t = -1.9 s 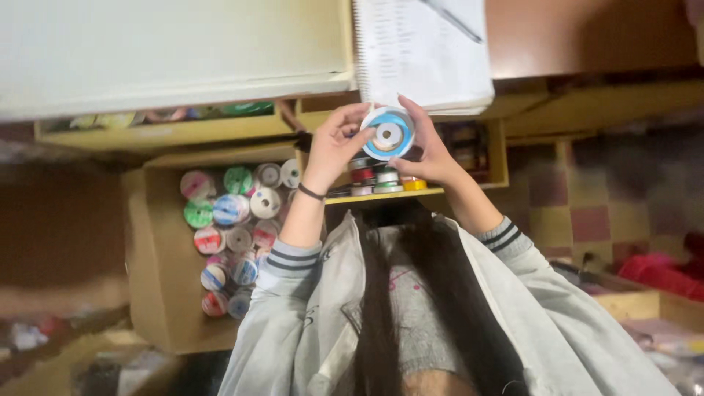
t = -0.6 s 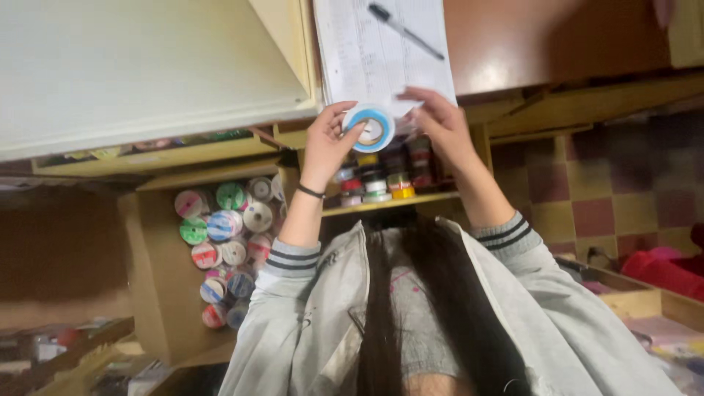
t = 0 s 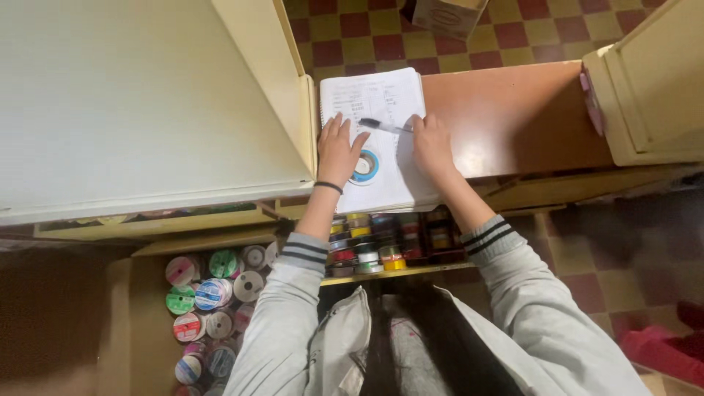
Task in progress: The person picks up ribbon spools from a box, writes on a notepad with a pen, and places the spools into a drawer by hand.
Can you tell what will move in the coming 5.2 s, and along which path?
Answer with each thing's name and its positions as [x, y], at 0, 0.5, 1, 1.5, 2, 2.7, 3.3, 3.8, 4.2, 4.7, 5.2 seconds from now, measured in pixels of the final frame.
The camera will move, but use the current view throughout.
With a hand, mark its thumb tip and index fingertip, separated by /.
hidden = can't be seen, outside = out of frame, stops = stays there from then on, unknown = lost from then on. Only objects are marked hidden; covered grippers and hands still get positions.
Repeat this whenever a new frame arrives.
blue ribbon spool: [364, 166] [364, 166] [364, 166] [364, 166] [364, 166] [354, 178] [351, 218] [353, 189] stops
pen with black cap: [389, 128] [438, 73] [429, 78] [423, 78] [421, 82] [389, 119] [394, 128] [384, 106] [396, 93] [427, 97] [433, 95]
left hand: [369, 134]/[349, 122] [373, 136]/[345, 119] [372, 134]/[344, 120] [369, 133]/[346, 120] [375, 140]/[345, 121] [372, 191]/[343, 150] [367, 231]/[333, 186] [369, 204]/[344, 167] stops
right hand: [422, 139]/[415, 117] [407, 83]/[413, 82] [398, 97]/[400, 90] [393, 93]/[394, 89] [394, 95]/[393, 94] [406, 124]/[407, 119] [410, 139]/[413, 134] [419, 112]/[415, 110] [431, 96]/[424, 93] [464, 99]/[458, 95] [473, 99]/[467, 96]

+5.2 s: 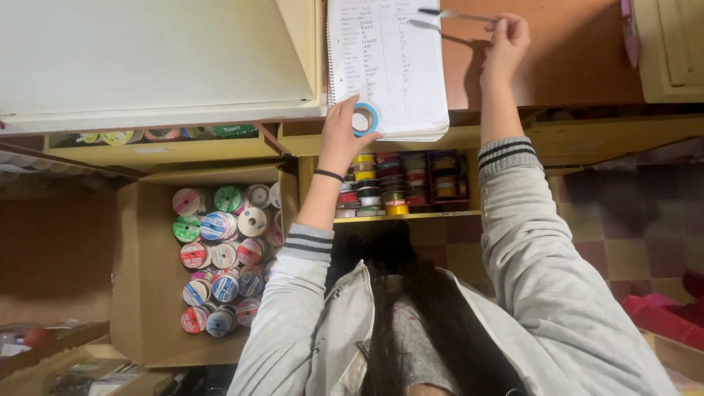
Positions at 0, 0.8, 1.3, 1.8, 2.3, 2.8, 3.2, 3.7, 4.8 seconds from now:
blue ribbon spool: [364, 119] [368, 120] [371, 120] [372, 120] [367, 124] [346, 177] [335, 220] [328, 194] [323, 199]
pen with black cap: [460, 15] [513, 16] outside [457, 0] [412, 37] hidden hidden hidden hidden
left hand: [380, 135]/[357, 97] [383, 135]/[363, 99] [388, 137]/[367, 101] [387, 135]/[368, 99] [379, 140]/[361, 104] [363, 192]/[340, 160] [352, 237]/[327, 204] [305, 238]/[283, 216] [300, 233]/[281, 214]
right hand: [504, 21]/[498, 18] [467, 22]/[472, 18] [423, 19]/[422, 14] [425, 14]/[422, 14] [429, 47]/[433, 47] unknown

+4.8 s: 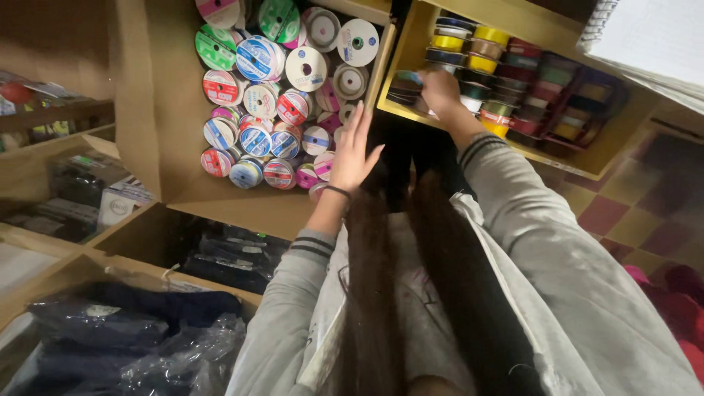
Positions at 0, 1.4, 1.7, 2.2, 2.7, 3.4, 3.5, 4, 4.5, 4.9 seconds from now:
blue ribbon spool: [408, 79] [417, 71] [416, 73] [417, 73] [428, 86] hidden hidden hidden hidden [414, 96]
left hand: [382, 142]/[370, 110] [414, 82]/[406, 61] [414, 83]/[407, 63] [417, 86]/[407, 64] [410, 93]/[415, 84] [409, 95]/[412, 96] [409, 96]/[413, 97] [408, 85]/[414, 82] [401, 94]/[418, 74] [417, 78]/[427, 54]
right hand: [431, 90]/[419, 81] [410, 85]/[425, 86] [414, 67]/[431, 81] [422, 70]/[437, 82] [418, 91]/[423, 84] [429, 89]/[422, 84] [431, 92]/[424, 86] [425, 95]/[428, 90] [419, 101]/[416, 91] [421, 105]/[415, 96]

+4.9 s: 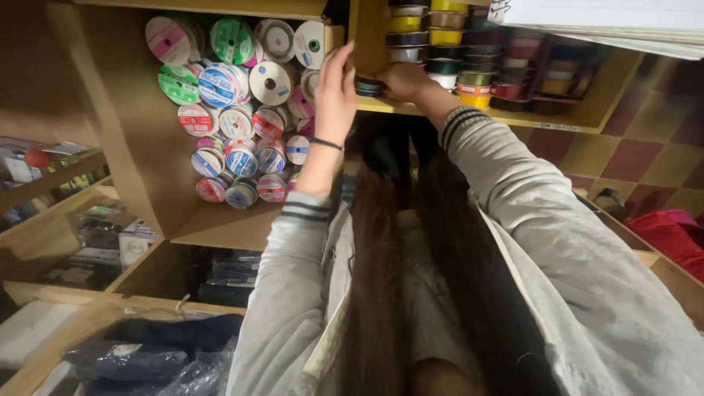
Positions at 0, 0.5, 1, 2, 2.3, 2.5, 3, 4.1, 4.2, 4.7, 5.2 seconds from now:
yellow ribbon spool with white sides: [271, 84] [271, 84] [271, 84] [271, 84] [265, 96] [265, 97] [249, 122] [551, 201] [512, 199] [408, 187] [486, 157]
left hand: [349, 71]/[351, 45] [279, 122]/[264, 99] outside outside [136, 345]/[143, 295] [148, 323]/[161, 276] [166, 268]/[156, 261] [541, 213]/[555, 202] [506, 214]/[513, 204] [401, 197]/[397, 171] [480, 173]/outside
right hand: [382, 91]/[375, 83] [437, 67]/[431, 61] [346, 128]/[337, 123] [276, 84]/[280, 66] [271, 102]/[277, 77] [269, 104]/[277, 83] [271, 121]/[263, 102] [577, 196]/[625, 166] [535, 193]/[571, 157] outside outside

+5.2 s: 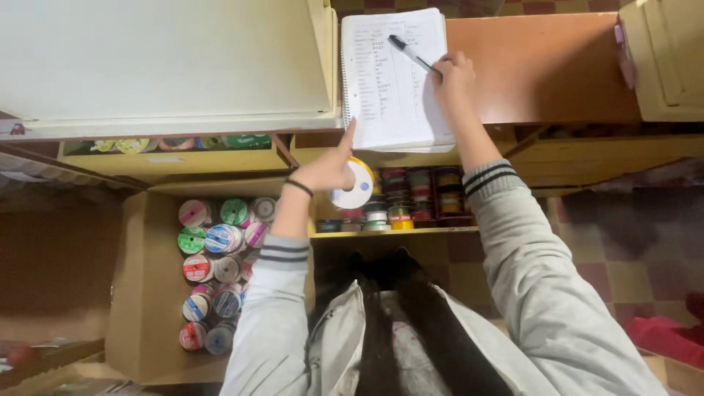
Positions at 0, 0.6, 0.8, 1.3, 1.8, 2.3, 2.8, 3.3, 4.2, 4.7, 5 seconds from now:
pen with black cap: [416, 57] [423, 65] [457, 55] [439, 74] [412, 66] [454, 60] [455, 59] [454, 61] [412, 81] [408, 104] [408, 104]
yellow ribbon spool with white sides: [352, 184] [354, 162] [355, 157] [354, 156] [353, 153] [353, 149] [351, 147] [352, 146] [383, 168] [396, 186] [413, 189]
left hand: [350, 190]/[352, 120] [360, 159]/[356, 108] [361, 150]/[356, 104] [360, 153]/[358, 105] [358, 154]/[357, 105] [357, 152]/[358, 106] [356, 153]/[357, 105] [357, 154]/[356, 105] [372, 187]/[368, 167] [375, 209]/[377, 188] [392, 219]/[384, 200]
right hand: [436, 71]/[434, 73] [445, 78]/[446, 77] [443, 74]/[453, 76] [404, 88]/[414, 82] [383, 80]/[386, 75] [423, 75]/[423, 72] [424, 74]/[426, 73] [423, 74]/[424, 72] [427, 102]/[431, 89] [447, 158]/[456, 159] [441, 171]/[446, 161]

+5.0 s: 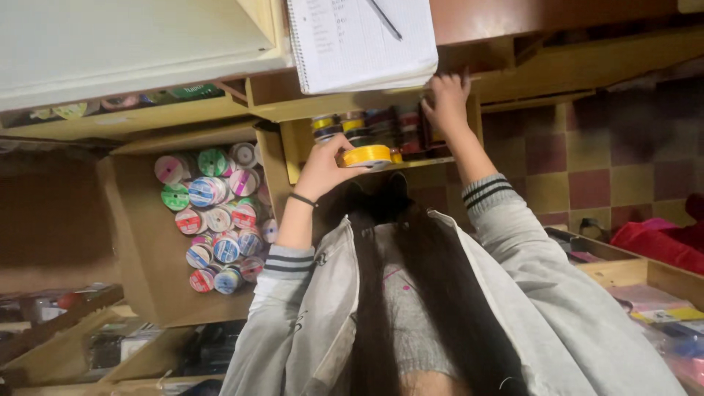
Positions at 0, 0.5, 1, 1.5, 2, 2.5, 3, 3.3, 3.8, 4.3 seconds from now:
yellow ribbon spool with white sides: [366, 157] [403, 175] [442, 178] [474, 144] [469, 150] [463, 159] [463, 159] [463, 159] hidden hidden
yellow wooden drawer: [368, 99] [383, 125] [384, 137] [384, 137] [384, 137] [384, 137] [385, 126] [382, 110] [374, 99] [333, 100]
left hand: [363, 172]/[353, 151] [384, 174]/[380, 156] [417, 165]/[424, 145] [377, 159]/[378, 149] [377, 183]/[372, 164] [339, 198]/[338, 198] [336, 164]/[337, 164] [334, 142]/[328, 132] [324, 138]/[318, 107] [257, 163]/[252, 155]
right hand: [424, 101]/[429, 88] [428, 157]/[428, 142] [440, 168]/[438, 149] [481, 132]/[472, 124] [483, 139]/[484, 139] [445, 186]/[445, 191] [455, 141]/[450, 148] [448, 108]/[441, 114] [432, 97]/[438, 90] [344, 169]/[343, 162]

